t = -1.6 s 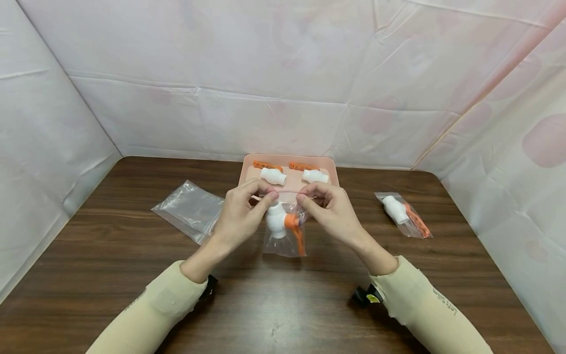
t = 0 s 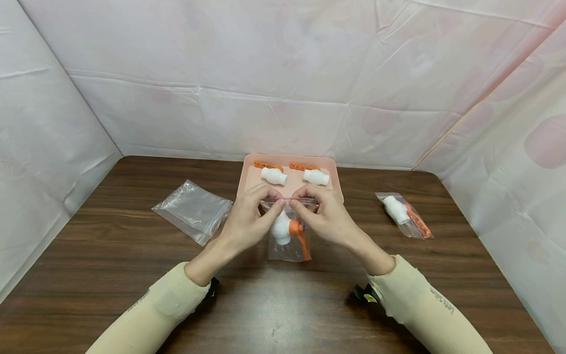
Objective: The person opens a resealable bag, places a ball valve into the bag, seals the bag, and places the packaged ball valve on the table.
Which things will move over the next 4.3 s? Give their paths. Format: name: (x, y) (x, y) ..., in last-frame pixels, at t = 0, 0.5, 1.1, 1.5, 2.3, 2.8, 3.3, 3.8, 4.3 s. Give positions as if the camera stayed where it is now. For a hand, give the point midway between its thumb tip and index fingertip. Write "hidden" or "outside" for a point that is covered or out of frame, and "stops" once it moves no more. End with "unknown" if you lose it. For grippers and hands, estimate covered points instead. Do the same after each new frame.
clear bag containing a white and orange ball valve: (289, 230) (291, 231) (294, 226) (296, 227) (295, 223) (291, 215) (290, 208) (294, 210) (298, 213)
left hand: (282, 204) (284, 206) (279, 202) (283, 206) (278, 203) (273, 197) (273, 194) (278, 198) (285, 202)
right hand: (289, 205) (288, 208) (297, 201) (298, 201) (303, 192) (303, 203) (290, 210) (291, 212) (299, 216)

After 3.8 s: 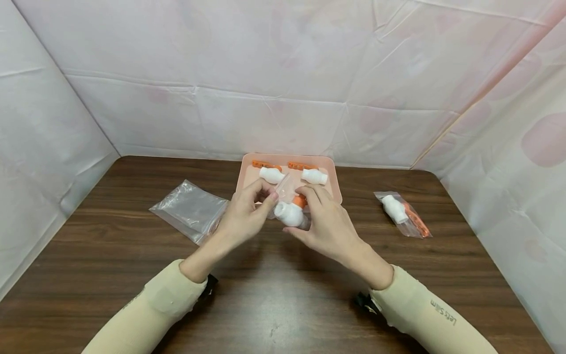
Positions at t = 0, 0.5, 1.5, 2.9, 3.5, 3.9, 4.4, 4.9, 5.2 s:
clear bag containing a white and orange ball valve: (292, 209) (296, 213) (350, 209) (377, 206) (381, 201) (381, 201) (387, 205) stops
clear bag containing a white and orange ball valve: (402, 213) (402, 213) (402, 213) (420, 209) (420, 205) stops
left hand: (276, 198) (283, 202) (276, 214) (269, 226) (268, 227) stops
right hand: (290, 212) (297, 216) (347, 211) (380, 208) (382, 196) (381, 196) (366, 201) (347, 212) (340, 219)

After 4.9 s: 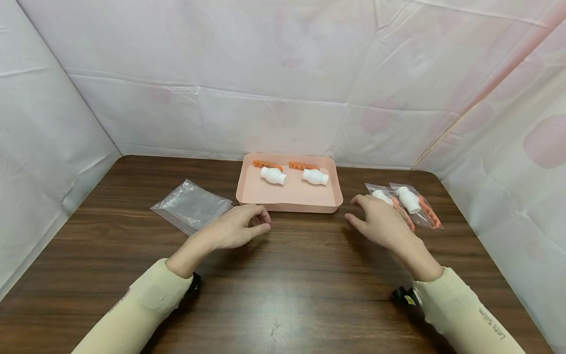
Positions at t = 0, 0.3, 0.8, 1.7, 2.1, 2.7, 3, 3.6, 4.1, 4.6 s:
empty clear resealable bag: (191, 208) (191, 208) (191, 208) (191, 208) (195, 210) (196, 211) (197, 211) (200, 214) (201, 214) (207, 214)
left hand: (267, 227) (265, 227) (257, 225) (224, 222) (212, 216) (209, 216) (211, 214) (218, 209) (220, 208) (224, 210)
right hand: (348, 212) (341, 220) (340, 221) stops

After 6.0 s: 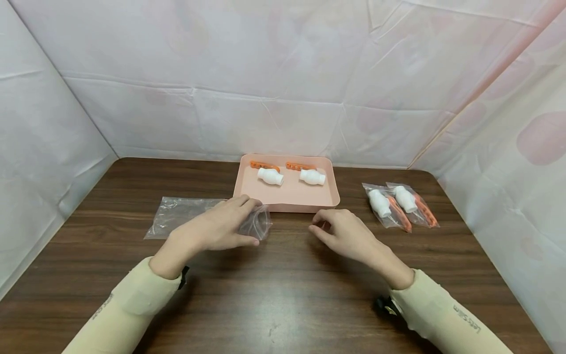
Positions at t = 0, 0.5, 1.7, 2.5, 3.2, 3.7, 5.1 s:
empty clear resealable bag: (241, 221) (253, 225) (268, 229) (269, 226) stops
left hand: (258, 226) (269, 230) (283, 231) (275, 229) (274, 229) (276, 229) (262, 227)
right hand: (310, 229) (300, 230) (296, 231) (298, 224) (292, 225) stops

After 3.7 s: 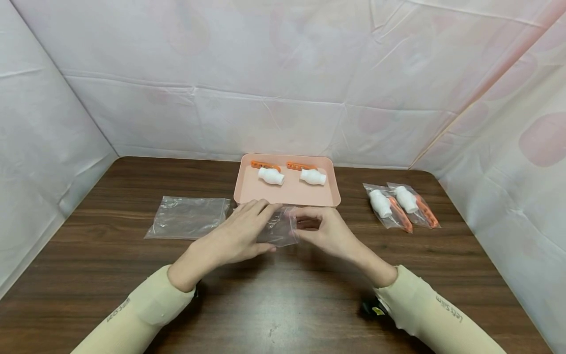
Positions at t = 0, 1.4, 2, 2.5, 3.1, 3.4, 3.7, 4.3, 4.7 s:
left hand: (277, 230) (262, 227) (259, 225) (273, 226) (267, 224) stops
right hand: (288, 227) (291, 227) (289, 226) (284, 229) (293, 221) (300, 211) (306, 198) (306, 185) unknown

